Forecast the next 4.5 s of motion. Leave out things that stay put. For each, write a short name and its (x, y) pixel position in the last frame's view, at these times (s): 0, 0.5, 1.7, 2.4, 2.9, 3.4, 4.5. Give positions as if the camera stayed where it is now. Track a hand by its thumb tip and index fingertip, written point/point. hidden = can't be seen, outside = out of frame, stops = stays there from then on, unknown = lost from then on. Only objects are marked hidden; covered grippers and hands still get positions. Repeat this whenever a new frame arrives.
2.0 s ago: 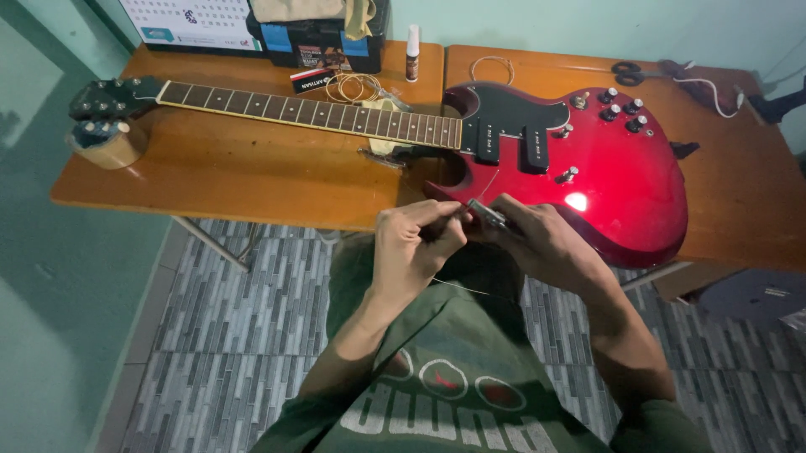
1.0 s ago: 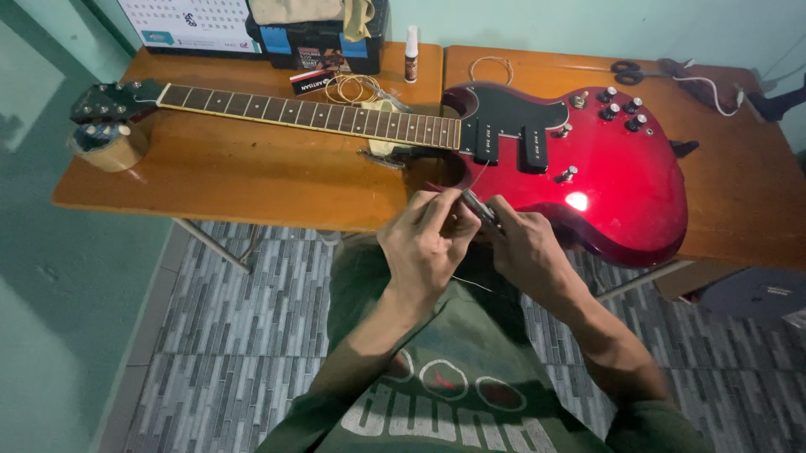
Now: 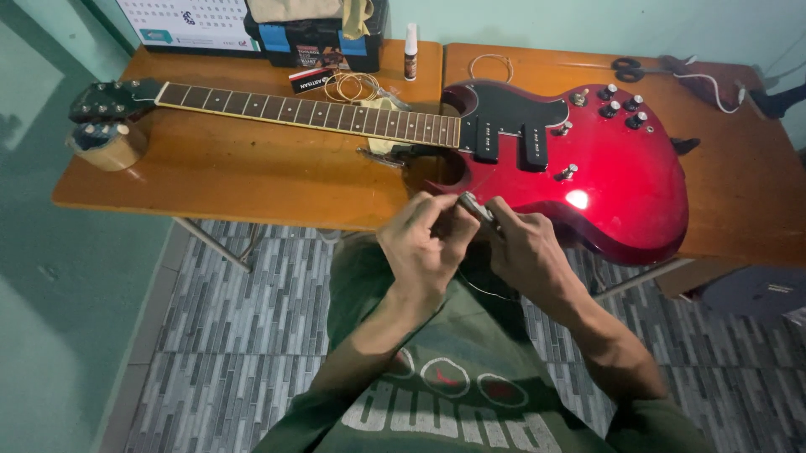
silver metal pliers: (480, 213) (500, 221) (503, 230) (502, 225) (495, 230) (494, 217) (487, 219)
thin metal guitar string: (472, 286) (443, 271) (470, 302) (467, 301) (444, 276) (450, 293) (450, 296)
left hand: (457, 205)/(462, 202) (460, 226)/(475, 221) (467, 228)/(481, 234) (471, 232)/(478, 233) (467, 222)/(467, 221) (460, 224)/(456, 224) (457, 223)/(455, 225)
right hand: (488, 231)/(484, 226) (489, 233)/(491, 240) (491, 240)/(487, 245) (493, 235)/(492, 244) (489, 244)/(490, 247) (485, 233)/(483, 232) (480, 233)/(483, 235)

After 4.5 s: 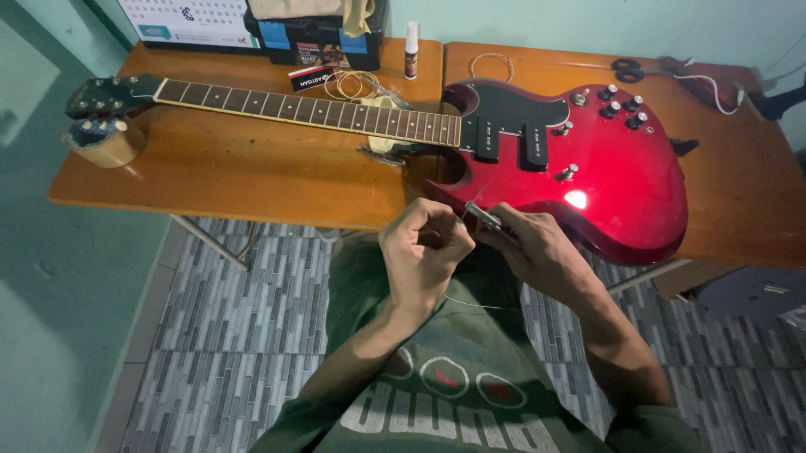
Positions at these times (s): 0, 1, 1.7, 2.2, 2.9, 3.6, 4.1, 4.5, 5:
silver metal pliers: (489, 220) (483, 222) (494, 223) (501, 217) (500, 220) (505, 218) (499, 220) (514, 203) (454, 172)
thin metal guitar string: (451, 297) (423, 284) (441, 275) (442, 277) (438, 272) (434, 287) (466, 309) (459, 264) (414, 274)
left hand: (459, 224)/(457, 225) (454, 223)/(469, 216) (470, 223)/(478, 221) (474, 230)/(468, 215) (463, 231)/(463, 224) (473, 224)/(464, 232) (463, 216)/(469, 202) (464, 222)/(475, 216) (439, 213)/(455, 199)
right hand: (481, 234)/(484, 236) (502, 242)/(491, 225) (504, 236)/(491, 229) (497, 230)/(491, 228) (489, 234)/(487, 245) (493, 235)/(496, 248) (495, 240)/(492, 239) (499, 221)/(496, 229) (467, 212)/(464, 217)

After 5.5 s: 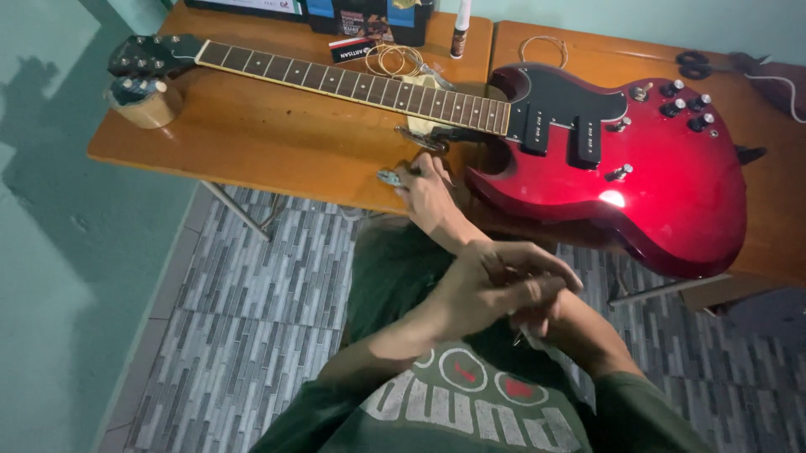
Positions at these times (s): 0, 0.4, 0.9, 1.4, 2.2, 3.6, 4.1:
silver metal pliers: (401, 179) (458, 174) stops
thin metal guitar string: (480, 260) (492, 255) (487, 231) (481, 208) (557, 302) (462, 157) (478, 184)
left hand: (562, 281)/(575, 274) (488, 193)/(502, 185) (480, 179)/(450, 145) (322, 177)/(356, 192) (576, 262)/(558, 256) (460, 193)/(468, 179) (509, 194)/(520, 175)
right hand: (395, 191)/(397, 175) (432, 177)/(428, 161) (504, 265)/(493, 264) (594, 265)/(582, 256) (578, 416)/(568, 375) (494, 263)/(498, 240) (509, 253)/(499, 250)

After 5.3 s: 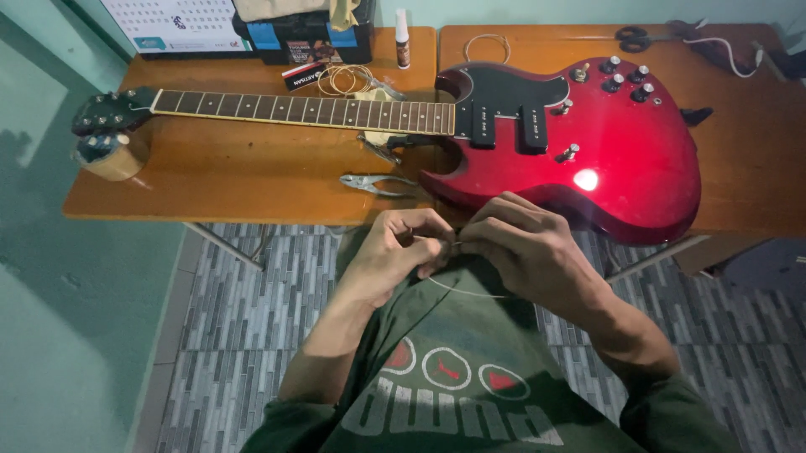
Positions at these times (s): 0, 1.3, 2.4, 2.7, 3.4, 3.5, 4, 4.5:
thin metal guitar string: (438, 282) (441, 260) (449, 291) (449, 286) (442, 281) (443, 283) (441, 293) (452, 295)
left hand: (443, 248)/(455, 245) (437, 235)/(431, 239) (448, 239)/(463, 249) (446, 242)/(456, 260) (448, 246)/(477, 253) (447, 244)/(476, 252) (449, 237)/(469, 255) (445, 248)/(464, 267)
right hand: (465, 237)/(458, 247) (441, 236)/(442, 241) (459, 217)/(458, 229) (459, 212)/(455, 229) (471, 216)/(469, 227) (472, 216)/(470, 225) (465, 217)/(460, 228) (462, 221)/(460, 230)

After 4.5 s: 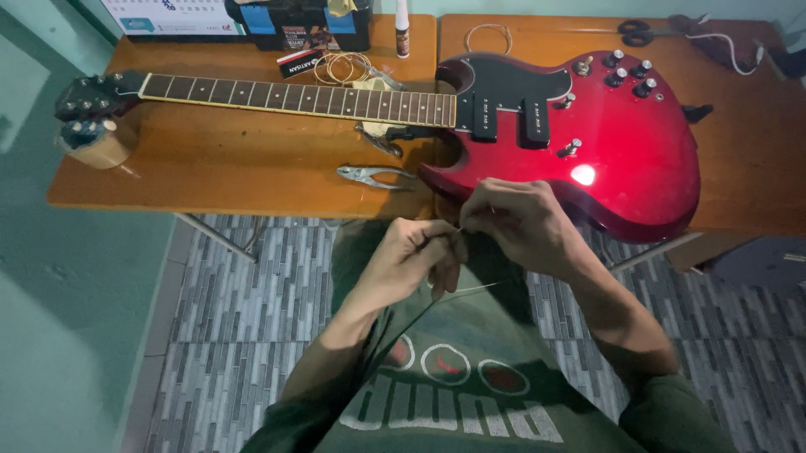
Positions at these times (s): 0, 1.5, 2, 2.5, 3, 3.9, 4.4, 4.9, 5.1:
thin metal guitar string: (453, 292) (435, 282) (371, 303) (404, 293) (433, 259) (459, 256) (425, 230) (425, 228) (348, 203)
left hand: (446, 243)/(466, 264) (447, 234)/(466, 244) (359, 195)/(382, 187) (429, 200)/(448, 221) (429, 205)/(444, 208) (443, 235)/(439, 265) (399, 185)/(422, 182) (374, 179)/(392, 168) (221, 156)/(211, 139)
right hand: (464, 217)/(462, 226) (466, 212)/(454, 213) (564, 180)/(539, 168) (461, 201)/(454, 214) (463, 194)/(447, 156) (471, 182)/(453, 171) (438, 265)/(444, 164) (459, 255)/(453, 260) (535, 253)/(519, 244)

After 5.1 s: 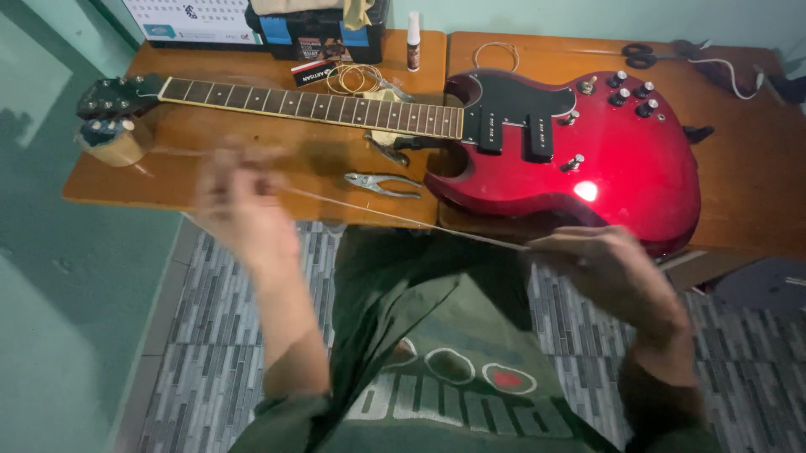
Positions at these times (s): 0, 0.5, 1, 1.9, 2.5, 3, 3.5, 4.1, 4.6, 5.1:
thin metal guitar string: (359, 208) (321, 168) (412, 196) (464, 219) (358, 174) (401, 187) (443, 209) (422, 214) (403, 209) (451, 228)
left hand: (240, 158)/(232, 142) (260, 167)/(272, 159) (375, 183)/(393, 176) (429, 184)/(445, 196) (297, 171)/(314, 165) (367, 183)/(379, 168) (407, 205)/(426, 205) (378, 192)/(392, 185) (365, 184)/(381, 180) (424, 220)/(445, 207)
right hand: (538, 264)/(523, 254) (638, 245)/(617, 228) (522, 200)/(504, 190) (419, 274)/(414, 255) (632, 143)/(627, 134) (543, 217)/(536, 198) (509, 227)/(501, 156) (642, 109)/(638, 87) (678, 133)/(699, 141) (511, 227)/(486, 188)

